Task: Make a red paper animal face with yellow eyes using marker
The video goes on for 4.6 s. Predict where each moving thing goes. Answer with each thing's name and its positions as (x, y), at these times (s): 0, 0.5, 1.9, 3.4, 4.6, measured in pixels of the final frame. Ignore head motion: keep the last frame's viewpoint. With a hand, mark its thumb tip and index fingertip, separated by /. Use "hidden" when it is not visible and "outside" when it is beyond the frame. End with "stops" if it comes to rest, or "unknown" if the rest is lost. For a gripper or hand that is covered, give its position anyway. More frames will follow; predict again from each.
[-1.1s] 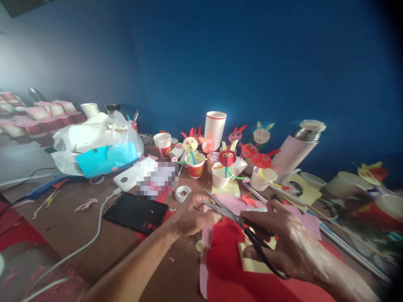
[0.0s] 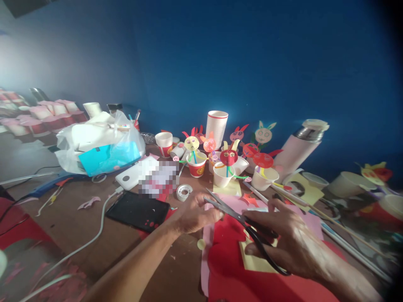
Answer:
black-handled scissors: (246, 223) (254, 204) (268, 237) (278, 254) (281, 250)
small yellow paper circle: hidden (211, 187) (216, 198) (211, 230) (239, 279)
left hand: (224, 216)/(222, 222) (211, 186)/(216, 196) (222, 199)/(221, 200) (211, 225)/(210, 227) (199, 243)/(200, 248)
right hand: (243, 248)/(246, 227) (250, 213)/(250, 202) (279, 249)/(267, 230) (304, 266)/(292, 249) (247, 276)/(244, 282)

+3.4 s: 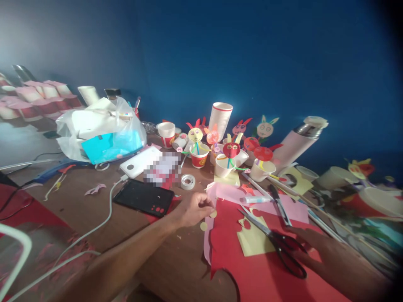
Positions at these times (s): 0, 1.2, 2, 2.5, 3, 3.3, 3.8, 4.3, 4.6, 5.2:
small yellow paper circle: (213, 214) (237, 253) (247, 231) (247, 231) (251, 236) (250, 236) (249, 229) (251, 232) stops
small yellow paper circle: (203, 226) hidden (246, 228) (247, 231) (248, 230) (248, 229) (249, 228) (252, 232) stops
left hand: (214, 210)/(212, 212) (201, 225)/(203, 229) (243, 226)/(246, 223) (248, 230)/(250, 226) (251, 220)/(249, 244) (254, 237)/(243, 238) (250, 229)/(245, 234) (248, 226)/(249, 238) (252, 229)/(247, 238) (250, 231)/(245, 236)
right hand: (290, 243)/(281, 230) (243, 251)/(240, 255) (251, 233)/(254, 244) (248, 229)/(249, 237) (271, 243)/(257, 239) (265, 244)/(252, 236) (254, 232)/(248, 236) (257, 231)/(255, 243) stops

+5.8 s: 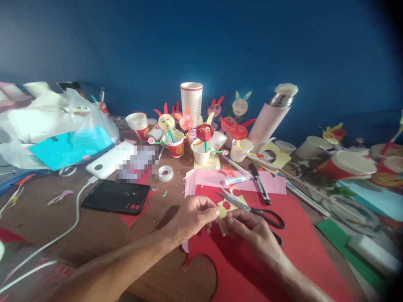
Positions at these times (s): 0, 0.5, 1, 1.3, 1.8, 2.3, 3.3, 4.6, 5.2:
small yellow paper circle: (222, 212) (222, 212) (225, 214) (226, 215) (226, 215) (226, 216) (225, 227) (225, 219) (227, 205)
small yellow paper circle: (222, 212) (221, 211) (224, 214) (226, 215) (225, 215) (225, 216) (224, 227) (223, 219) hidden
left hand: (221, 211)/(216, 217) (219, 211)/(216, 217) (223, 215)/(220, 222) (218, 212)/(223, 215) (227, 217)/(222, 220) (225, 219)/(221, 220) (224, 232)/(221, 231) (226, 218)/(221, 222) (194, 181)/(196, 187)
right hand: (227, 217)/(227, 228) (226, 215)/(225, 225) (226, 216)/(227, 226) (228, 214)/(230, 225) (226, 217)/(229, 226) (225, 217)/(228, 227) (222, 230)/(237, 239) (226, 216)/(227, 226) (231, 207)/(229, 212)

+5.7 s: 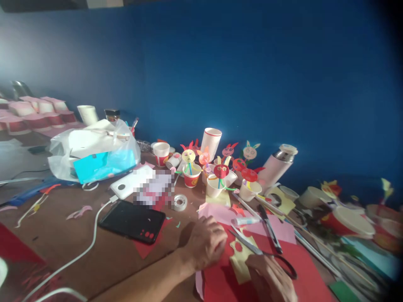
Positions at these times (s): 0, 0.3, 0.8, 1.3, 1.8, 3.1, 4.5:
small yellow paper circle: hidden hidden hidden (236, 243) (229, 236) hidden (223, 251)
left hand: (223, 241)/(223, 246) (247, 286)/(254, 275) (229, 256)/(232, 256) (234, 239)/(231, 253) (218, 235)/(214, 244) (208, 252)/(219, 252) (214, 257)/(223, 250)
right hand: (254, 270)/(248, 269) (262, 265)/(255, 265) (260, 244)/(254, 250) (239, 241)/(240, 254) (230, 233)/(230, 244) (227, 245)/(225, 249) (278, 227)/(273, 225)

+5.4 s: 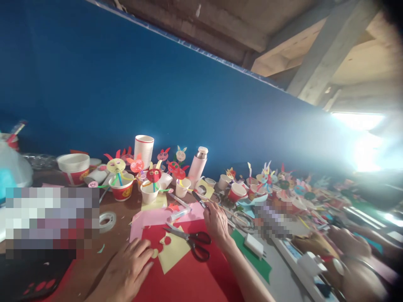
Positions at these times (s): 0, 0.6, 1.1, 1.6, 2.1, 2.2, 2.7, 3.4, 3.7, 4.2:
black and silver marker: (204, 206) (171, 225) (158, 261) (159, 267) (156, 262) (157, 262) (158, 255) (175, 233) (184, 226) (185, 219)
black marker cap: (175, 210) (160, 216) (143, 259) (151, 268) hidden hidden hidden (138, 236) (138, 245) (150, 291)
left hand: (152, 258)/(157, 254) (146, 241)/(145, 253) (152, 264)/(153, 261) (157, 270)/(152, 274) (157, 266)/(153, 269) (157, 266)/(152, 270) (157, 261)/(153, 265) (137, 240)/(143, 232) (142, 250)/(145, 240) (141, 297)/(159, 281)
right hand: (208, 210)/(203, 204) (183, 231)/(175, 226) (165, 267)/(155, 267) (162, 267)/(159, 269) (158, 268)/(159, 263) (158, 269)/(160, 264) (162, 259)/(157, 259) (177, 239)/(172, 232) (184, 229)/(179, 218) (188, 226)/(179, 224)

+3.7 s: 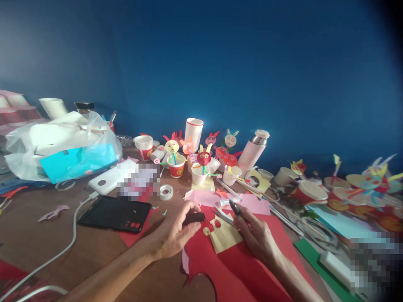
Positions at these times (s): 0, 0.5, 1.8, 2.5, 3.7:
black-handled scissors: (232, 223) (232, 223) (241, 223) (248, 226) (251, 229)
black and silver marker: (240, 214) (242, 207) (244, 241) (256, 229) (234, 235)
black marker cap: (195, 218) (206, 261) (206, 259) stops
yellow paper sheet with cutouts: (224, 236) (224, 236) (231, 232) (239, 236) (245, 219)
left hand: (199, 224)/(200, 215) (197, 262)/(213, 255) (200, 262)/(208, 253) (204, 264)/(208, 253) (197, 261)/(210, 250)
right hand: (238, 217)/(231, 203) (244, 215)/(232, 210) (251, 237)/(238, 228) (263, 232)/(250, 221) (223, 231)/(216, 216)

